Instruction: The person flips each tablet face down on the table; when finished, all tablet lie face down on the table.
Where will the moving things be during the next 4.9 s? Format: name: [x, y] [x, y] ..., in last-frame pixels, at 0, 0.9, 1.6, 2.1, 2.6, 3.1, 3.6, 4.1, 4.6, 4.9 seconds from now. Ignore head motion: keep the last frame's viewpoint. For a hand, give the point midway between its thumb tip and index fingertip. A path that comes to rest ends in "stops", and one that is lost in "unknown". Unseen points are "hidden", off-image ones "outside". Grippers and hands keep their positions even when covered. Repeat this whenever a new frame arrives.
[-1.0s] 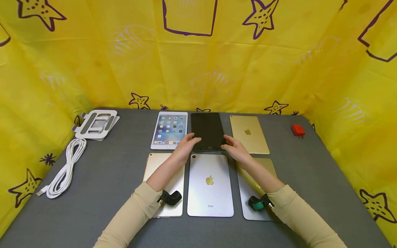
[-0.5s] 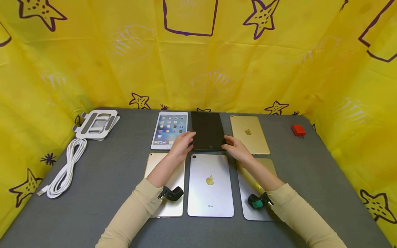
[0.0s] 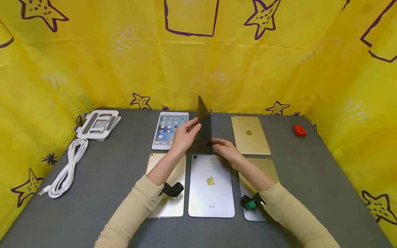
dark gray tablet: [205, 124] [209, 122] [212, 122] [218, 124] [219, 125] [217, 127] [213, 130] [211, 132] stops
left hand: [197, 122] [208, 120] [213, 125] [216, 137] [212, 142] [208, 142] [203, 141] unknown
right hand: [210, 144] [209, 114] [213, 115] [225, 116] [229, 119] [230, 124] [228, 131] [226, 136] [222, 135] [222, 135]

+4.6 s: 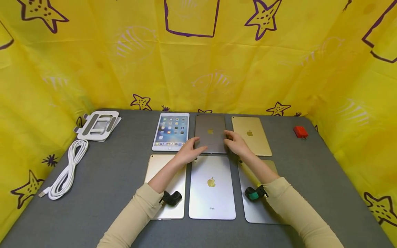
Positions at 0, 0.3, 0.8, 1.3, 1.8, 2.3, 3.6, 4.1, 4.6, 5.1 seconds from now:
small white and gold tablet: [171, 131] [171, 131] [171, 131] [171, 131] [171, 131] [171, 131] [172, 123] [173, 123] [174, 123] [177, 124]
right hand: [223, 136] [223, 136] [219, 134] [202, 132] [188, 137] [183, 142] [173, 118] [170, 117] [170, 118] [174, 118]

